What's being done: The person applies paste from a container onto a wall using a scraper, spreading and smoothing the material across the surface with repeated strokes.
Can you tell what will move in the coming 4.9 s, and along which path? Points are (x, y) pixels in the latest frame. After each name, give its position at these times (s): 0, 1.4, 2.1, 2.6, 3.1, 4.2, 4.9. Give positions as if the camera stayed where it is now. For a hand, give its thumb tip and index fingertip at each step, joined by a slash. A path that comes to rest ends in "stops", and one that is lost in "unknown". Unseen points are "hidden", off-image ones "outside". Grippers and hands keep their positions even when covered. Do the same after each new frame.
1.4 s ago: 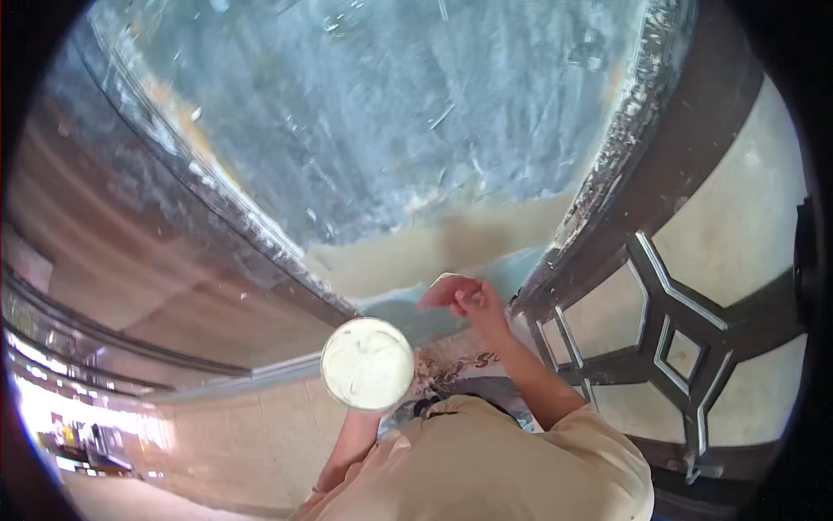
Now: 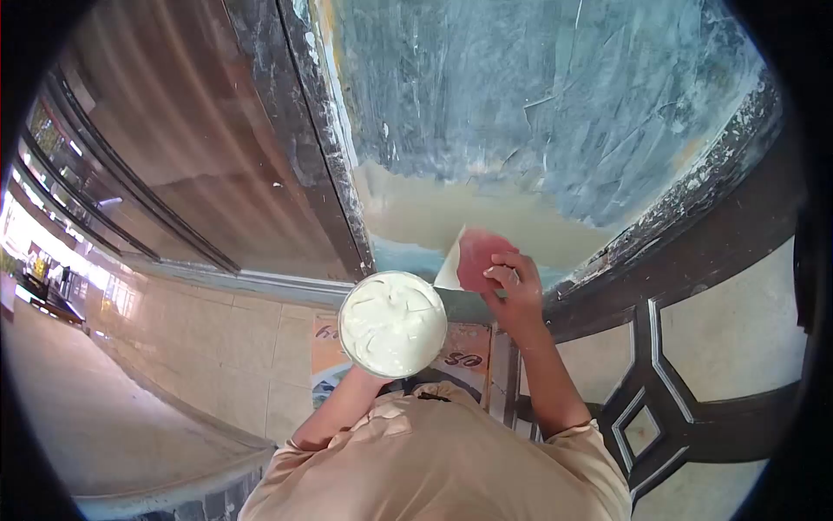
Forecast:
round tub of white paste: (392, 324) (288, 280) (293, 278) (292, 279) (289, 273) (315, 282) hidden
red plastic scraper: (478, 260) (388, 171) (410, 174) (401, 164) (441, 208) (566, 238) (479, 249)
left hand: (367, 305)/(405, 290) (276, 265)/(305, 256) (279, 267)/(306, 256) (277, 269)/(302, 256) (274, 264)/(302, 257) (310, 278)/(334, 270) unknown
right hand: (481, 289)/(487, 275) (396, 172)/(409, 163) (412, 178)/(435, 167) (406, 172)/(432, 166) (447, 210)/(465, 210) (574, 242)/(583, 245) (489, 253)/(481, 256)

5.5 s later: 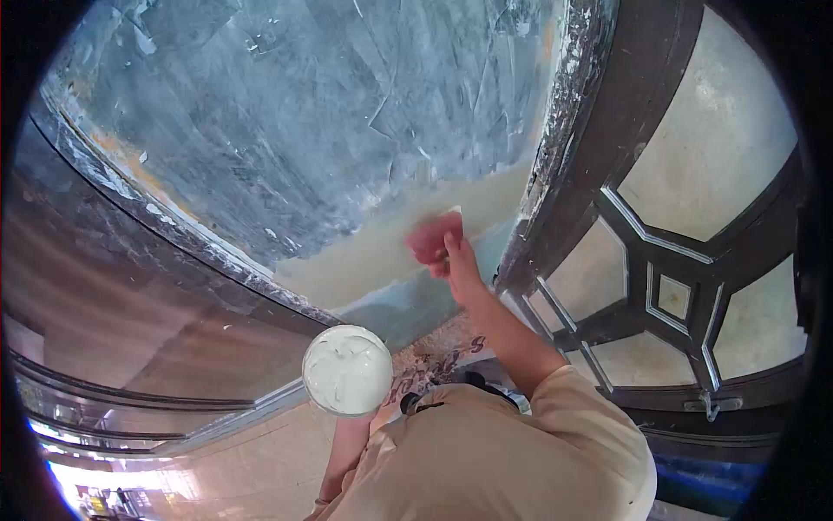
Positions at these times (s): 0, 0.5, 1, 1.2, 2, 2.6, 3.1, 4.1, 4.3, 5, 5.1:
round tub of white paste: hidden hidden (384, 346) (392, 340) (405, 342) (415, 325) (411, 318) hidden hidden (398, 346) (398, 346)
red plastic scraper: (436, 234) (453, 221) (450, 223) (451, 235) (479, 222) (472, 202) (484, 225) (383, 292) (394, 277) (473, 231) (458, 217)
right hand: (450, 234)/(444, 243) (467, 220)/(459, 230) (465, 221)/(459, 228) (462, 234)/(459, 239) (492, 216)/(485, 225) (487, 203)/(481, 209) (496, 226)/(501, 212) (412, 316)/(400, 320) (426, 303)/(407, 297) (487, 225)/(485, 231) (476, 209)/(472, 217)

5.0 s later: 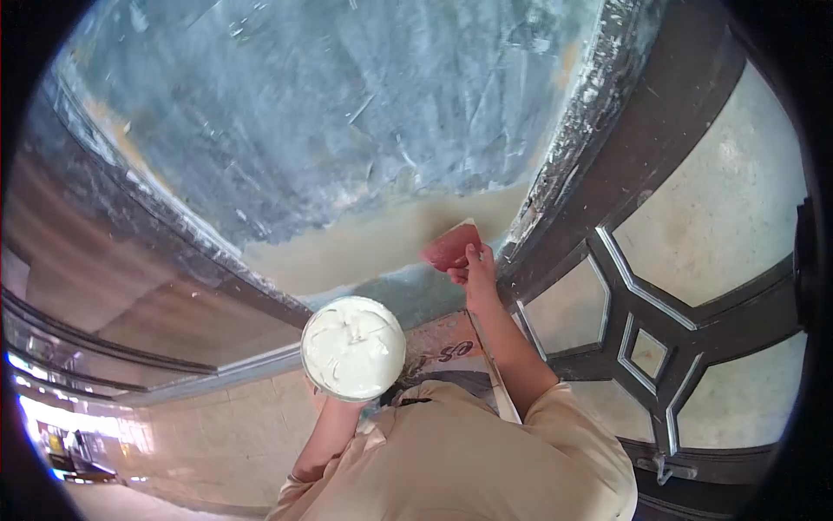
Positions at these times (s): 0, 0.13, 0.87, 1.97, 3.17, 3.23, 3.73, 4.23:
round tub of white paste: (353, 348) (352, 347) (338, 342) (343, 338) (348, 342) (346, 345) (334, 346) (321, 355)
red plastic scraper: (453, 246) (440, 229) (447, 249) (447, 220) (422, 241) (423, 259) (401, 258) (404, 247)
left hand: (331, 334)/(357, 316) (326, 336)/(354, 315) (356, 346)/(357, 321) (338, 337)/(355, 321) (332, 334)/(356, 314) (331, 335)/(354, 315) (318, 333)/(348, 315) (303, 347)/(322, 326)
right hand: (468, 243)/(466, 248) (460, 225)/(455, 231) (459, 246)/(453, 256) (467, 221)/(460, 229) (433, 247)/(428, 247) (435, 266)/(429, 267) (414, 264)/(407, 265) (419, 254)/(411, 255)

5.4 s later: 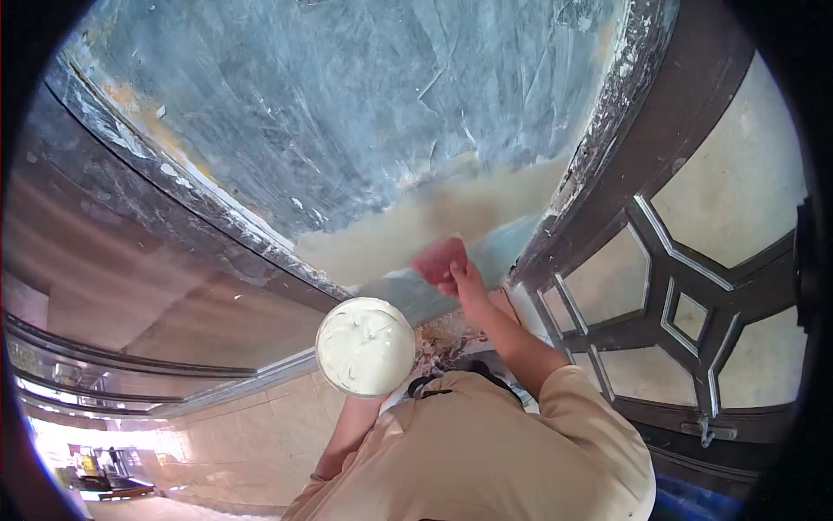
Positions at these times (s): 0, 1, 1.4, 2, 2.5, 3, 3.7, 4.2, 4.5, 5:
round tub of white paste: hidden hidden hidden hidden hidden hidden hidden (481, 295) (477, 298) (454, 304)
red plastic scraper: (440, 259) (384, 287) (394, 292) (427, 275) (501, 248) (520, 233) (540, 207) (526, 271) (517, 271) (514, 261)
right hand: (450, 257)/(448, 261) (394, 293)/(392, 295) (403, 293)/(404, 294) (431, 273)/(440, 271) (503, 245)/(509, 246) (521, 233)/(527, 232) (556, 197)/(552, 191) (525, 244)/(511, 232) (515, 245)/(505, 234) (518, 238)/(509, 228)

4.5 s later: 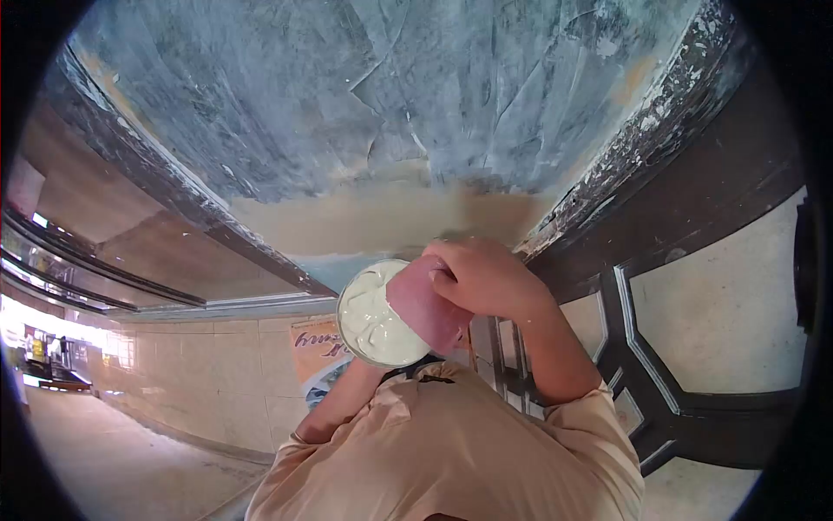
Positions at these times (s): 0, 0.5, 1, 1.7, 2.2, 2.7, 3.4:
round tub of white paste: (391, 313) (365, 310) (345, 317) (355, 314) (344, 314) (327, 310) (306, 305)
red plastic scraper: (428, 303) (428, 293) (450, 238) (449, 215) (427, 233) (400, 210) (389, 224)
left hand: (364, 293)/(394, 272) (339, 292)/(370, 273) (326, 302)/(355, 285) (332, 301)/(366, 284) (325, 301)/(358, 286) unknown
right hand: (435, 276)/(432, 260) (441, 270)/(438, 255) (468, 241)/(464, 240) (465, 223)/(458, 225) (438, 239)/(433, 242) (418, 224)/(412, 228) (402, 233)/(397, 235)

